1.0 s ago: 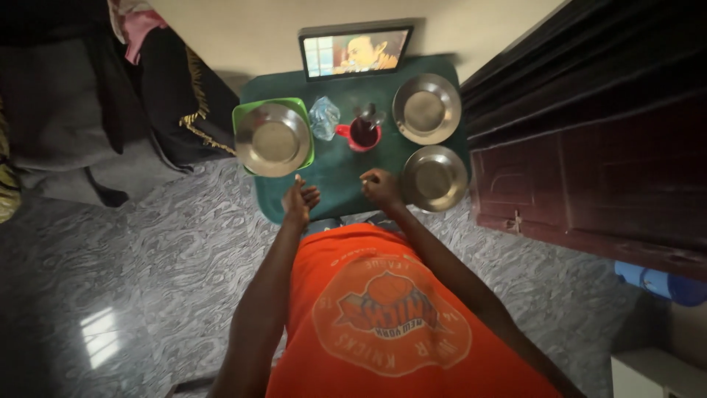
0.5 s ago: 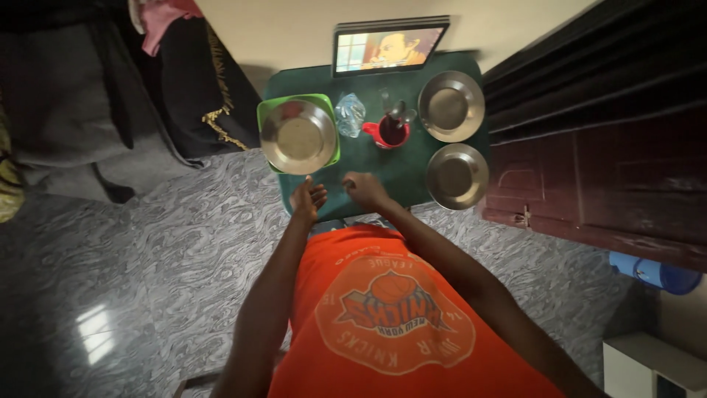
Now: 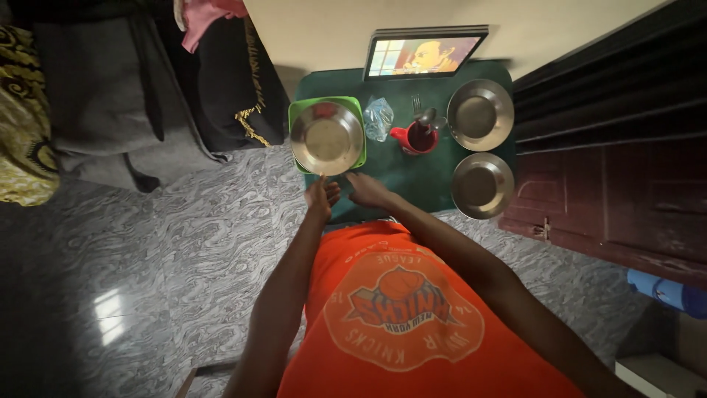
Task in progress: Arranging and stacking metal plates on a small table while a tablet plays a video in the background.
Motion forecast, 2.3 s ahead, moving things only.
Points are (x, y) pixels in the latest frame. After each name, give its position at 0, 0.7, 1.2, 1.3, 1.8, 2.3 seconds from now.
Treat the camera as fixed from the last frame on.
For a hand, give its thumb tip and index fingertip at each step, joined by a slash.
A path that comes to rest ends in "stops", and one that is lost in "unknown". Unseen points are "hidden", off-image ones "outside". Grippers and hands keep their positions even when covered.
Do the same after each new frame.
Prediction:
round metal plate: (327, 138) (328, 136) (337, 145) (337, 149) (380, 137) (424, 182)
left hand: (322, 173)/(327, 177) (325, 162)/(327, 169) (335, 181)/(334, 174) (338, 186)/(339, 183) (368, 180)/(366, 165) (375, 187)/(378, 176)
right hand: (348, 197)/(345, 176) (354, 197)/(350, 166) (364, 172)/(359, 161) (372, 175)/(362, 165) (391, 166)/(419, 130) (405, 168)/(446, 131)

